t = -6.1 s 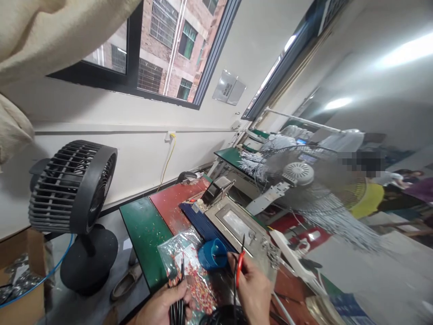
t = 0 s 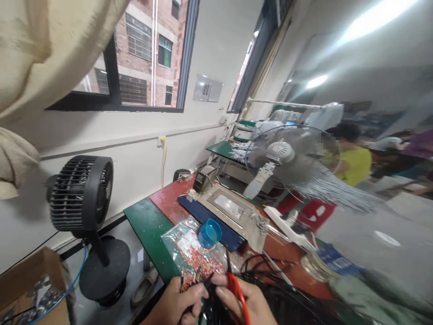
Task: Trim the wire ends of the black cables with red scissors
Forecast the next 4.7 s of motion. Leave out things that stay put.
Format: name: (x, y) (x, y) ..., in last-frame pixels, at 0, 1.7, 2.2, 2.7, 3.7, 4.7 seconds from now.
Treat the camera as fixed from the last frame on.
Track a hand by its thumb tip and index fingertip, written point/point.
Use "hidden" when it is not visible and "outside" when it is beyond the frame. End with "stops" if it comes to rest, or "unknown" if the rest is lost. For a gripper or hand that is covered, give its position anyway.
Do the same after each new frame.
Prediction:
bundle of black cables: (195, 300) (184, 274) (187, 275) (193, 286) (195, 287) (194, 283)
left hand: (204, 283)/(203, 297) (205, 259)/(198, 269) (207, 264)/(204, 267) (216, 275)/(211, 282) (213, 273)/(213, 288) (214, 271)/(214, 284)

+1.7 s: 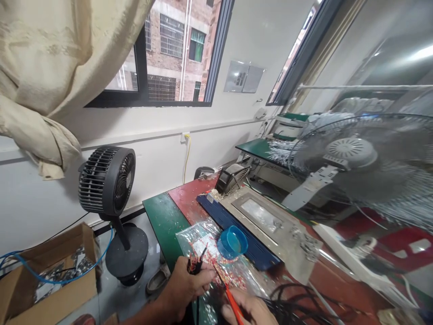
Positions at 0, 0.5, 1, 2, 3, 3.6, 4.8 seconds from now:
bundle of black cables: (194, 278) (197, 280) (203, 295) (205, 297) (204, 292) stops
left hand: (219, 269)/(210, 277) (222, 275)/(219, 278) (232, 292)/(226, 298) (228, 288)/(227, 305) (230, 287)/(230, 301) (224, 284)/(225, 296) (223, 283)/(223, 299)

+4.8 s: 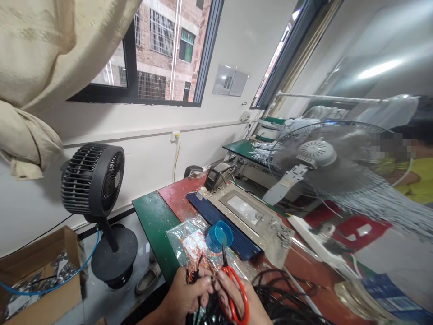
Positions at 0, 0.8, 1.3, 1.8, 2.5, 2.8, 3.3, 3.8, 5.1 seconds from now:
red-handled scissors: (230, 277) (233, 274) (229, 278) (233, 275) (232, 274) (230, 277) (235, 278) (242, 279) (240, 242)
bundle of black cables: (191, 287) (192, 288) (191, 288) (191, 289) (190, 286) (189, 287) (179, 285) (176, 289) (168, 266)
single black cable: hidden hidden hidden hidden hidden (213, 279) (195, 284) (230, 266) (238, 258)
left hand: (212, 275)/(211, 290) (213, 279)/(213, 288) (211, 278)/(211, 293) (212, 280)/(213, 287) (214, 282)/(211, 283) (213, 278)/(213, 281) (197, 264)/(196, 268) (194, 258)/(198, 264) (180, 255)/(171, 282)
right hand: (219, 270)/(217, 293) (219, 269)/(221, 292) (217, 274)/(217, 295) (220, 269)/(223, 291) (215, 274)/(213, 276) (212, 280)/(210, 274) unknown

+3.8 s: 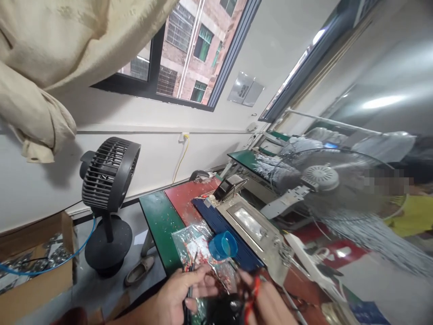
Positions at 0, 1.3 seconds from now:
red-handled scissors: (254, 292) (247, 254)
bundle of black cables: (187, 292) (179, 269)
single black cable: (242, 278) (245, 269)
left hand: (208, 265)/(208, 271) (193, 261)/(181, 285)
right hand: (248, 279)/(244, 266) (237, 246)/(236, 247)

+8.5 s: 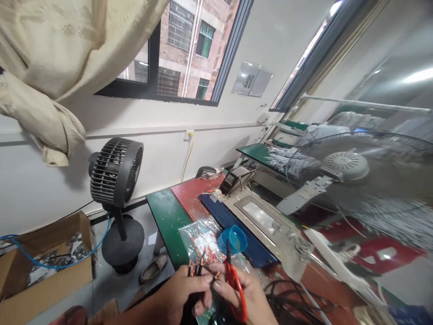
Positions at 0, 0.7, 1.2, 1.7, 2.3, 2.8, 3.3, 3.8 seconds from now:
red-handled scissors: (232, 275) hidden hidden (240, 281) (243, 281) (242, 282) (240, 277) (241, 278)
bundle of black cables: (194, 287) (198, 271) (198, 268) (200, 271) (206, 283) stops
left hand: (213, 276)/(212, 293) (219, 258)/(216, 266) (219, 256)/(210, 270) (220, 264)/(215, 269) (229, 282)/(222, 292) (227, 278)/(223, 297) (227, 275)/(224, 292) (226, 277)/(223, 293)

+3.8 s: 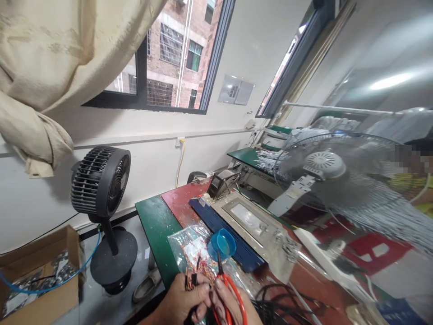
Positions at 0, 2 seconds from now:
red-handled scissors: (225, 283) (252, 282)
bundle of black cables: (191, 292) (175, 286)
single black cable: (212, 292) (237, 273)
left hand: (210, 283)/(209, 301) (189, 261)/(193, 274)
right hand: (217, 278)/(217, 308) (239, 269)/(239, 260)

